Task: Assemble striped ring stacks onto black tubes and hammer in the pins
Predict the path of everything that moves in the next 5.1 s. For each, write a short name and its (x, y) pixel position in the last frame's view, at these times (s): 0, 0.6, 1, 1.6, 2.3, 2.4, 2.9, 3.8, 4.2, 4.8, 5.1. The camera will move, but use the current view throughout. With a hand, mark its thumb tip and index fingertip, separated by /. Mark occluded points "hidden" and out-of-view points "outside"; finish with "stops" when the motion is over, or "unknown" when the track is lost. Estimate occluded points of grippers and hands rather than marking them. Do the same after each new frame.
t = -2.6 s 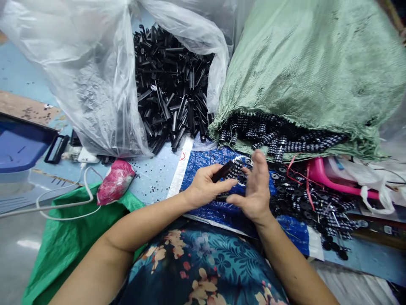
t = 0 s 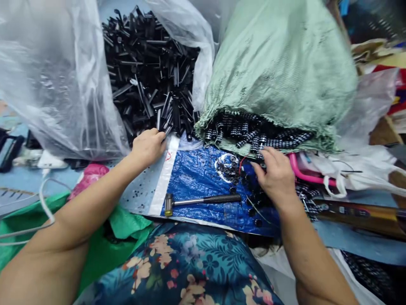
striped ring stack: hidden (262, 140) (265, 141) (194, 184) (200, 189) (200, 190) (203, 188) (207, 191) (212, 188) (205, 190) (203, 192)
small black end disc: hidden hidden hidden (234, 172) (215, 177) (215, 178) (214, 178) hidden hidden hidden hidden
black plastic tube piece: hidden hidden hidden hidden hidden hidden hidden (161, 133) (196, 169) (201, 185) (200, 187)
left hand: (167, 142)/(162, 144) (188, 169)/(182, 168) (208, 183)/(202, 184) (204, 168)/(204, 166) (213, 184)/(210, 185) (213, 184)/(210, 185) (214, 184)/(210, 185) (164, 139)/(164, 141) (200, 172)/(199, 168) (210, 177)/(209, 181) (207, 181)/(204, 178)
right hand: (249, 164)/(252, 149) (257, 153)/(258, 128) (256, 156)/(262, 129) (235, 178)/(232, 169) (219, 176)/(219, 175) (219, 177)/(219, 177) (218, 179)/(218, 177) (203, 209)/(212, 173) (207, 209)/(214, 167) (197, 206)/(217, 179) (197, 207)/(214, 182)

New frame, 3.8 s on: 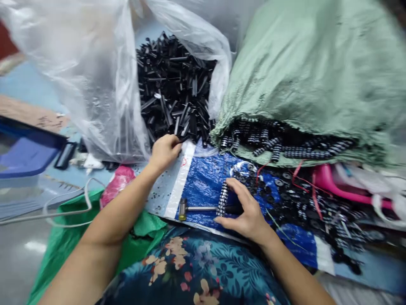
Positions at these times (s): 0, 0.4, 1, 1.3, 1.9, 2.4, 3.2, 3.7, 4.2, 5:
small hammer with yellow tip: (214, 208) (214, 208) (214, 208) (214, 208) (214, 208) (217, 203) (199, 218) (220, 210) stops
black plastic tube piece: (181, 140) (212, 176) (217, 193) (215, 195) (213, 196) (188, 178) (179, 181) hidden hidden hidden
black plastic tube piece: hidden hidden hidden hidden hidden hidden hidden (176, 140) (178, 150) (202, 176)
striped ring stack: hidden hidden hidden hidden hidden hidden hidden hidden (261, 141) (245, 192)
left hand: (183, 145)/(183, 147) (217, 179)/(216, 175) (226, 186)/(226, 190) (223, 190)/(220, 186) (219, 193)/(217, 189) (193, 184)/(188, 181) (176, 197)/(171, 189) (185, 146)/(176, 152) (182, 155)/(176, 154) (210, 175)/(211, 179)
right hand: (218, 217)/(229, 182) (222, 219)/(231, 176) (212, 214)/(233, 189) (212, 214)/(230, 192) (210, 215)/(223, 191) (228, 209)/(225, 201) (210, 218)/(207, 211) (249, 175)/(249, 171) (266, 153)/(259, 140) (255, 171)/(238, 172)

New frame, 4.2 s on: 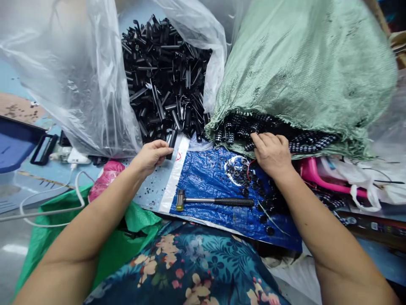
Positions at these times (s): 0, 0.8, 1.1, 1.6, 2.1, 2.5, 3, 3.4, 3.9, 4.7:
small hammer with yellow tip: (214, 201) (214, 201) (214, 201) (214, 201) (214, 201) (218, 193) (192, 200) (202, 207) (214, 205) (214, 205)
black plastic tube piece: (171, 144) (196, 171) (217, 178) (208, 172) (207, 185) (186, 174) (185, 175) (100, 224) hidden hidden
striped ring stack: (254, 136) (238, 185) (233, 180) (217, 189) (211, 191) (182, 201) (139, 215) (100, 228) hidden hidden
black plastic tube piece: hidden (168, 144) (168, 144) (168, 144) (168, 144) (168, 144) (168, 144) (168, 144) (172, 137) (195, 172)
striped ring stack: hidden hidden hidden hidden hidden hidden hidden hidden (273, 151) (259, 180)
left hand: (175, 150)/(169, 148) (204, 169)/(205, 173) (234, 189)/(224, 185) (210, 171)/(214, 181) (213, 184)/(211, 181) (187, 182)/(184, 177) (191, 184)/(184, 177) (131, 211)/(137, 200) (173, 145)/(168, 145) (205, 165)/(200, 163)
right hand: (258, 148)/(252, 134) (248, 165)/(232, 165) (245, 171)/(228, 168) (208, 206)/(228, 177) (204, 210)/(223, 180) (222, 200)/(217, 192) (203, 205)/(196, 196) (212, 209)/(208, 203) (264, 153)/(274, 149) (281, 163)/(260, 166)

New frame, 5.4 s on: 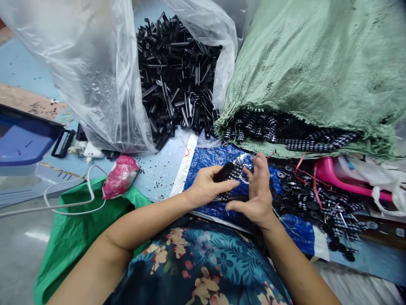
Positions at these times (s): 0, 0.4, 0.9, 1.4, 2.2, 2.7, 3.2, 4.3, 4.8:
small hammer with yellow tip: (227, 198) (227, 198) (227, 198) (211, 177) (199, 200) (222, 196) stops
black plastic tube piece: (223, 173) (221, 179) (208, 166) (191, 168) (108, 226) hidden hidden hidden hidden
striped ring stack: (233, 175) (226, 184) hidden hidden (107, 230) hidden hidden hidden hidden
black plastic tube piece: hidden hidden hidden hidden hidden (164, 139) (178, 153) (220, 173) (222, 174)
striped ring stack: hidden hidden hidden hidden hidden (304, 143) (290, 170) (230, 173) (222, 186)
left hand: (241, 185)/(230, 183) (230, 171)/(231, 178) (214, 172)/(212, 168) (197, 178)/(191, 173) (159, 177)/(156, 174) (162, 146)/(161, 146) (185, 149)/(176, 149) (234, 182)/(223, 180) (230, 179)/(226, 176)
right hand: (229, 195)/(250, 159) (219, 199)/(242, 175) (215, 204)/(217, 183) (223, 183)/(220, 177) (213, 201)/(213, 195) (297, 152)/(295, 148) (294, 165)/(289, 151) (219, 197)/(239, 169) (216, 195)/(232, 173)

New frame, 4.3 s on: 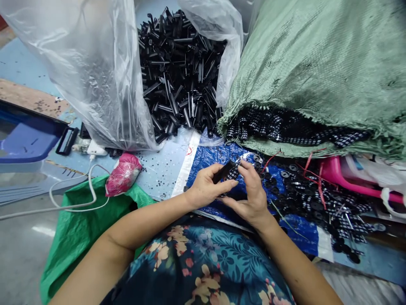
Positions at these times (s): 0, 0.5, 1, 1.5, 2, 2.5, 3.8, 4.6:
small hammer with yellow tip: (228, 196) (228, 196) (222, 197) (219, 188) (215, 199) (224, 199) stops
black plastic tube piece: (223, 173) (225, 174) (195, 165) (194, 165) (123, 212) hidden hidden hidden
striped ring stack: (233, 173) (225, 186) (195, 194) (161, 204) (123, 215) hidden hidden hidden
black plastic tube piece: hidden hidden hidden hidden hidden (174, 123) (222, 173) (215, 181)
striped ring stack: hidden hidden hidden hidden hidden (251, 139) (233, 172) (219, 185)
left hand: (237, 182)/(226, 180) (233, 179)/(229, 176) (196, 171)/(193, 168) (197, 177)/(189, 171) (143, 201)/(147, 187) (174, 131)/(171, 132) (238, 183)/(228, 182) (224, 177)/(223, 173)
right hand: (222, 197)/(243, 169) (219, 195)/(236, 174) (229, 201)/(227, 193) (227, 194)/(221, 182) (224, 204)/(222, 197) (243, 142)/(252, 139) (242, 172)/(235, 157) (212, 201)/(233, 174)

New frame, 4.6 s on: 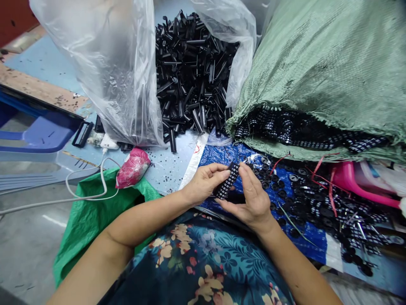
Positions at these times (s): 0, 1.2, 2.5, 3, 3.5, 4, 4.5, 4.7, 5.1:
small hammer with yellow tip: (233, 197) (208, 197) (235, 195) (235, 195) (235, 195) (235, 195) (235, 195) (235, 195) (232, 196)
black plastic tube piece: (224, 178) (201, 168) hidden hidden hidden hidden hidden hidden hidden
black plastic tube piece: hidden hidden (171, 137) (183, 144) (215, 165) (226, 168) (232, 170) (231, 169) (203, 166)
striped ring stack: hidden hidden (276, 127) (274, 156) (252, 177) (238, 168) (231, 181) (229, 181) hidden
left hand: (233, 174)/(231, 171) (202, 177)/(196, 171) (173, 144)/(170, 142) (181, 145)/(182, 147) (223, 163)/(219, 167) (243, 179)/(232, 180) (238, 173)/(234, 172) (236, 174)/(232, 172) (208, 170)/(207, 167)
right hand: (219, 198)/(243, 171) (209, 201)/(207, 196) (270, 130)/(281, 122) (281, 163)/(276, 150) (268, 157)/(246, 158) (225, 193)/(253, 157) (222, 194)/(247, 172) (219, 193)/(243, 169) (232, 197)/(230, 189)

